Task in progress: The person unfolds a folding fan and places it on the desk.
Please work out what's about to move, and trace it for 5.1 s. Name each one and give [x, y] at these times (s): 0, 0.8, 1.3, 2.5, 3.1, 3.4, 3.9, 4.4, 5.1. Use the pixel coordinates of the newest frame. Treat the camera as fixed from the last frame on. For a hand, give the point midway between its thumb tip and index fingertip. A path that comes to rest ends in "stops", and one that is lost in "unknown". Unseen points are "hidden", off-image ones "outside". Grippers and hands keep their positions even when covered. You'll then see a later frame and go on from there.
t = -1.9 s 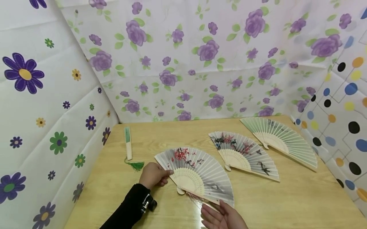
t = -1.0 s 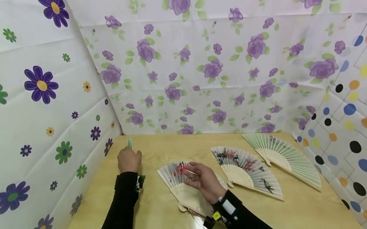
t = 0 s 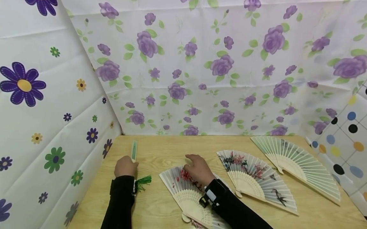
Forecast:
light green folding fan with green tassel: [134, 156] [180, 151] [189, 151] [195, 146] [194, 146] [195, 144] [195, 144] stops
left hand: [136, 164] [181, 153] [190, 155] [193, 153] [192, 152] [192, 151] [192, 150] [189, 149] [188, 147]
right hand: [184, 159] [182, 147] [187, 151] [196, 151] [194, 153] [197, 155] [196, 153] [198, 154] [198, 150]

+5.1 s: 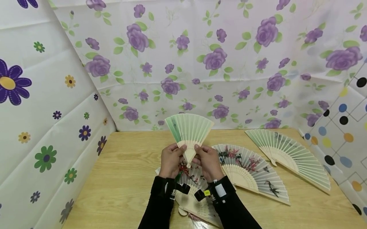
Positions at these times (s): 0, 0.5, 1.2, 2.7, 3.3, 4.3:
light green folding fan with green tassel: [189, 137] [189, 136] [189, 135] [190, 132] [188, 131] [187, 129]

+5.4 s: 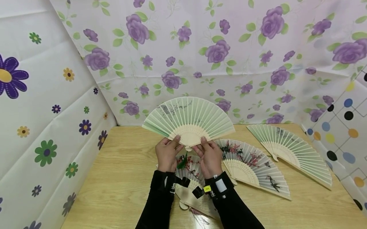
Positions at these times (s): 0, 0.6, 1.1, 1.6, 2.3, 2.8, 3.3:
light green folding fan with green tassel: [189, 122] [189, 121] [187, 119] [188, 119] [190, 119] [162, 124] [143, 138]
left hand: [177, 135] [177, 136] [176, 135] [177, 135] [178, 134] [151, 142] [135, 153]
right hand: [199, 138] [200, 138] [200, 136] [201, 137] [203, 137] [176, 135] [158, 140]

